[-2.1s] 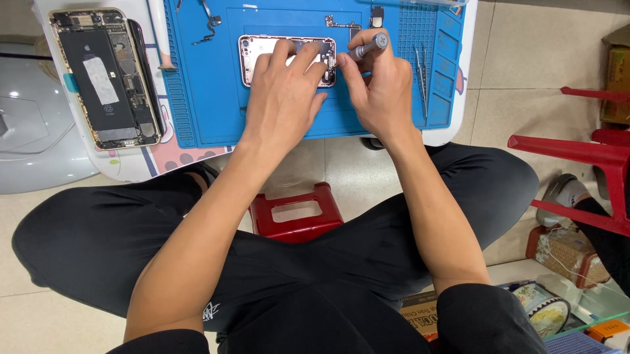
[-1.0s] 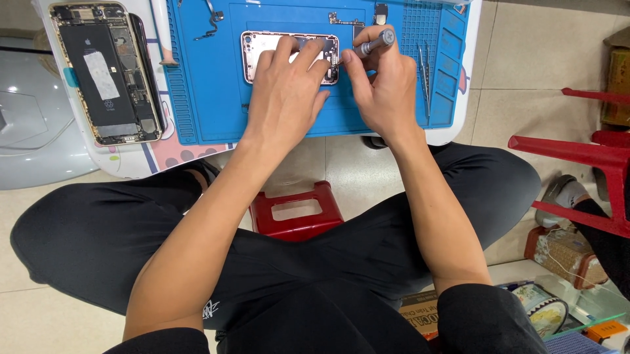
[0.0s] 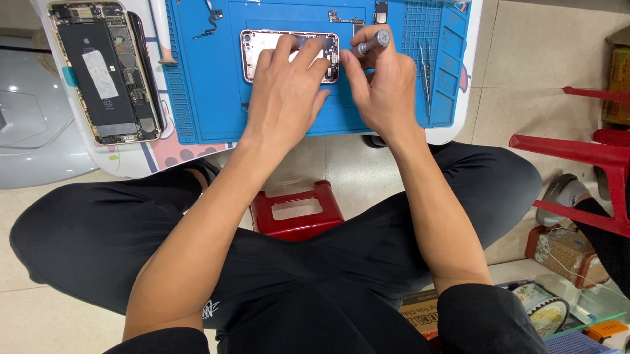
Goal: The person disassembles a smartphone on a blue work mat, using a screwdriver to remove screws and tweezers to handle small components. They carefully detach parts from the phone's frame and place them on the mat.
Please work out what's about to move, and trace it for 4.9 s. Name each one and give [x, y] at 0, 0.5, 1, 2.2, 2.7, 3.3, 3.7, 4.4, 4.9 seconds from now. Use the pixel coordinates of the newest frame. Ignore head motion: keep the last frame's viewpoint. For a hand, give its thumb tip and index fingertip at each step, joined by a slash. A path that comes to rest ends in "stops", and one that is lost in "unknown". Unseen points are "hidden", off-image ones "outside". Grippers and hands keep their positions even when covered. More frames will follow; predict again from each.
gray precision screwdriver: [367, 46] [366, 47] [368, 46] [366, 47] [366, 47] [367, 46] [366, 48] [358, 59] [355, 52]
right hand: [343, 53]/[355, 47] [342, 53]/[355, 48] [342, 53]/[356, 46] [342, 52]/[355, 47] [343, 52]/[356, 48] [343, 53]/[356, 47] [342, 52]/[356, 48] [334, 53]/[351, 57] [346, 39]/[350, 38]

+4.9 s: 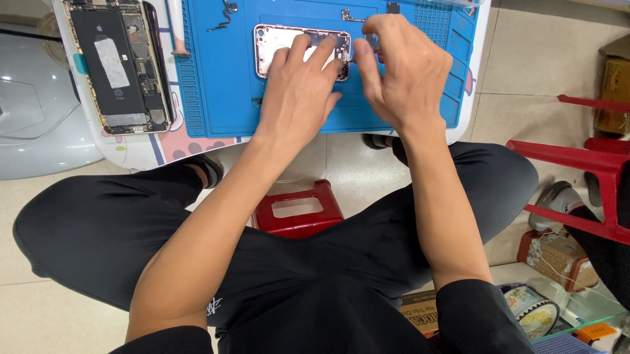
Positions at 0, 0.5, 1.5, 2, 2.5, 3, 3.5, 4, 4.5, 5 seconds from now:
gray precision screwdriver: [372, 49] [361, 52] [358, 51] [356, 51] [360, 50] [496, 213] [545, 275] [468, 228] [464, 244] [626, 230]
left hand: [338, 93]/[334, 65] [340, 91]/[333, 64] [338, 91]/[331, 64] [337, 90]/[330, 66] [343, 88]/[341, 53] [350, 85]/[351, 51] [350, 226]/[351, 207] [304, 280]/[306, 244] [292, 262]/[295, 250] [299, 269]/[308, 264]
right hand: [364, 36]/[367, 35] [377, 28]/[363, 26] [369, 30]/[356, 24] [360, 19]/[361, 32] [373, 33]/[370, 10] [576, 226]/[544, 209] [600, 320]/[621, 295] [506, 261]/[500, 215] [512, 273]/[534, 243] outside

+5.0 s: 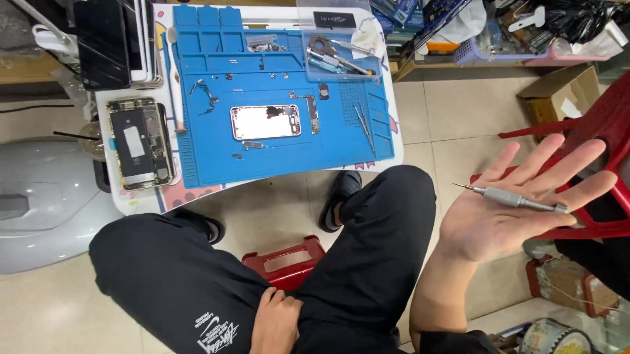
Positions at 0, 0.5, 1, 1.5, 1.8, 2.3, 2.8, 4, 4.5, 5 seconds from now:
gray precision screwdriver: [509, 199] [381, 62] [345, 48] [346, 59] stops
curved metal tweezers: [364, 127] [364, 127] [364, 127] [364, 127] [359, 116] [363, 111] [399, 90] [341, 137] [311, 146] [303, 144]
left hand: [290, 319]/[297, 313] [322, 232]/[324, 207] [274, 122]/[269, 101] [235, 130]/[235, 113] [225, 130]/[226, 139] [241, 156]/[236, 146] [253, 149]/[253, 137] [248, 142]/[248, 137] [251, 136]/[251, 136] [249, 141]/[250, 144]
right hand: [567, 220]/[605, 183] [394, 47]/[384, 58] [348, 48]/[348, 44] [359, 68]/[361, 69] [351, 119]/[361, 118] [357, 110]/[364, 113] [393, 88]/[395, 74] [324, 139]/[323, 137] [291, 145]/[292, 147] [283, 140]/[282, 149]

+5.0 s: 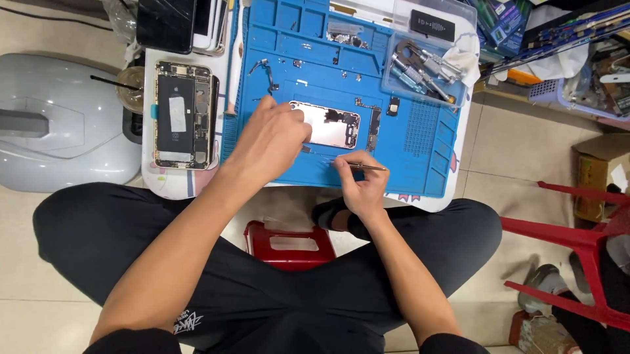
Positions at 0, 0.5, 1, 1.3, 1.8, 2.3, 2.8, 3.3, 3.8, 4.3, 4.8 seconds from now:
curved metal tweezers: [358, 165] [380, 170] [347, 175] [347, 175] [349, 175] [349, 173] [402, 166] [415, 162] [421, 155] stops
small rectangular phone component (vibration motor): [306, 149] [306, 149] [306, 149] [306, 149] [306, 149] [306, 149] [305, 148] [319, 150] [353, 129] stops
left hand: [298, 141]/[299, 145] [286, 150]/[286, 151] [271, 150]/[274, 149] [273, 150]/[272, 152] [274, 147]/[273, 150] [298, 143]/[290, 146] [294, 143]/[292, 146] [310, 153]/[313, 152] [343, 136]/[356, 123] stops
right hand: [338, 154]/[333, 163] [363, 159]/[355, 161] [326, 166]/[327, 168] [325, 166]/[325, 167] [328, 167]/[327, 168] [328, 166]/[328, 168] [381, 154]/[379, 153] [401, 149]/[396, 150] [404, 143]/[400, 144] stops

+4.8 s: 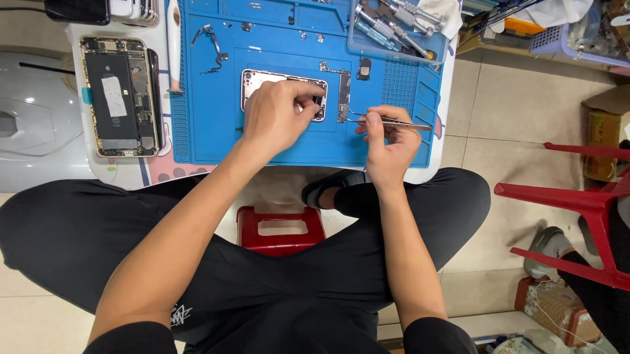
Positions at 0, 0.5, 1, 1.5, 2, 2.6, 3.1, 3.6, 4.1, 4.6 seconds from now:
curved metal tweezers: [391, 122] [377, 122] [356, 118] stops
right hand: [371, 111]/[368, 112] [359, 112]/[354, 118] [338, 110]/[333, 117] stops

